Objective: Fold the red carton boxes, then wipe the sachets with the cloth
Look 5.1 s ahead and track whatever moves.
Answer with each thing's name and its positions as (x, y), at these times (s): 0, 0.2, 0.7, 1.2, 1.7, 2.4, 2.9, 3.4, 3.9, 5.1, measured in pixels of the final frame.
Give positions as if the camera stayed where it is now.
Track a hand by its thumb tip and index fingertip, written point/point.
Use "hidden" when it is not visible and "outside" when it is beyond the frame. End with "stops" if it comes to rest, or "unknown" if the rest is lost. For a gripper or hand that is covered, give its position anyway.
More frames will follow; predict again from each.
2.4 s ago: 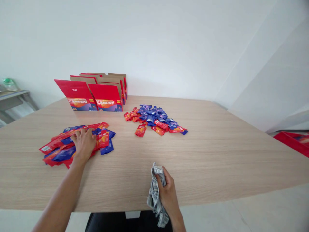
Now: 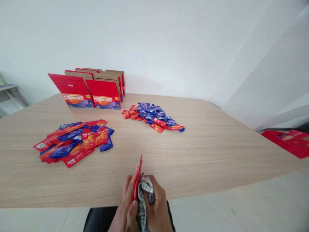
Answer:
grey striped cloth: (144, 200) (141, 201) (140, 201) (155, 197) (155, 190) (151, 195) (149, 199) (141, 200) (144, 196) (169, 186)
red sachet: (138, 179) (136, 180) (134, 179) (122, 178) (148, 186) (145, 177) (146, 172) (136, 174) (138, 177) (93, 133)
left hand: (132, 197)/(137, 173) (130, 197)/(137, 172) (128, 199)/(135, 173) (127, 180)/(129, 179) (143, 201)/(146, 181) (142, 190)/(145, 175) (142, 184)/(150, 181) (133, 184)/(142, 181) (134, 194)/(143, 190) (99, 127)/(92, 127)
right hand: (138, 188)/(137, 184) (137, 189)/(136, 187) (135, 192)/(135, 193) (154, 181)/(152, 176) (152, 177)/(151, 177) (146, 182)/(147, 185) (145, 188)/(145, 190) (135, 194)/(135, 191) (141, 188)/(141, 189) (167, 168)/(164, 169)

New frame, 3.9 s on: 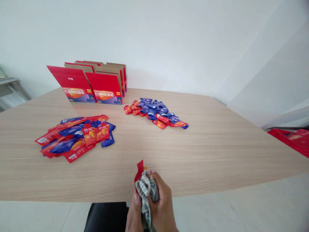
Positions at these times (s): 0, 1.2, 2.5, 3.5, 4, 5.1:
grey striped cloth: (146, 195) (172, 184) (174, 180) (145, 201) (140, 194) (130, 208)
red sachet: (140, 174) (94, 128) stops
red sachet: (163, 119) (163, 119) hidden (134, 180) (136, 174) (117, 183)
left hand: (136, 191)/(144, 186) (99, 123)/(93, 122) unknown
right hand: (143, 185)/(143, 186) (169, 165)/(167, 167) (173, 160)/(169, 160) (145, 187)/(141, 188) (139, 181)/(136, 181) (134, 198)/(127, 196)

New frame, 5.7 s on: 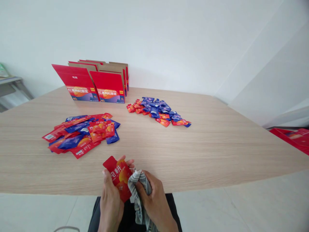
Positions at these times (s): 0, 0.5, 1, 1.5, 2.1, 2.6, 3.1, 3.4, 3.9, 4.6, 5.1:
grey striped cloth: (139, 195) (146, 197) (137, 198) (137, 183) (134, 192) (135, 184) (144, 189) (162, 176) (166, 178) (172, 178) (173, 178)
red sachet: (120, 177) (125, 174) (126, 175) (126, 181) (126, 190) (131, 204) (97, 128) (108, 113) (107, 115) (104, 118) (104, 118)
left hand: (108, 166)/(121, 159) (120, 163)/(117, 160) (121, 169)/(130, 159) unknown
right hand: (135, 180)/(132, 175) (139, 177)/(138, 186) (132, 183)/(130, 177) (135, 173)/(132, 172) (131, 183)/(128, 182) (135, 175)/(129, 173) (145, 176)/(141, 175) (162, 161)/(159, 160) (166, 160)/(162, 160) (173, 160)/(168, 160) (173, 159)/(169, 160)

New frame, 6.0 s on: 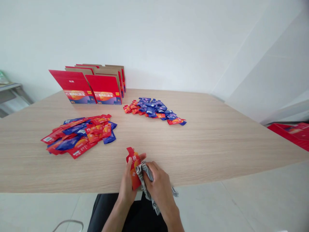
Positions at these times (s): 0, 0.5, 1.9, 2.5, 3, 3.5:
grey striped cloth: (147, 182) (134, 175) (126, 188) (133, 179) (135, 183) (138, 186)
red sachet: (135, 169) (130, 183) (121, 169) (128, 174) (136, 176) (126, 170)
left hand: (133, 155)/(142, 154) (126, 179)/(139, 170) (115, 176)/(129, 164) (123, 179)/(134, 168) (133, 168)/(135, 158) (121, 173)/(132, 158)
right hand: (145, 171)/(140, 169) (135, 166)/(131, 166) (128, 184)/(121, 182) (134, 171)/(130, 172) unknown

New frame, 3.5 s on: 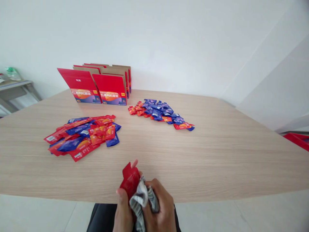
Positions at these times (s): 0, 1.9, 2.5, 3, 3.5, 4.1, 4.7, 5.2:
grey striped cloth: (142, 202) (139, 211) (138, 211) (137, 210) (164, 196) (187, 197) (189, 177) (187, 176)
red sachet: (130, 182) hidden hidden (125, 184) (92, 116) (102, 121) (89, 129) (89, 129)
right hand: (144, 193)/(143, 197) (136, 207)/(132, 202) unknown

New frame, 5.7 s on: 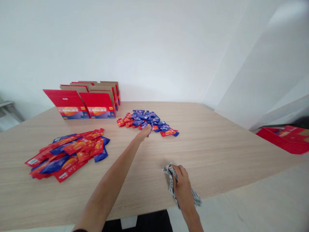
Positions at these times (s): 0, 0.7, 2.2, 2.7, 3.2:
grey striped cloth: (172, 183) (171, 184) (131, 201) (124, 216) (115, 225)
blue sachet: (147, 128) (139, 179) hidden hidden (103, 195)
left hand: (156, 127)/(154, 126) (133, 179)/(146, 179) unknown
right hand: (172, 172)/(168, 167) (171, 168)/(167, 166) (132, 190)/(127, 193) (123, 209)/(117, 211) (118, 223)/(108, 220)

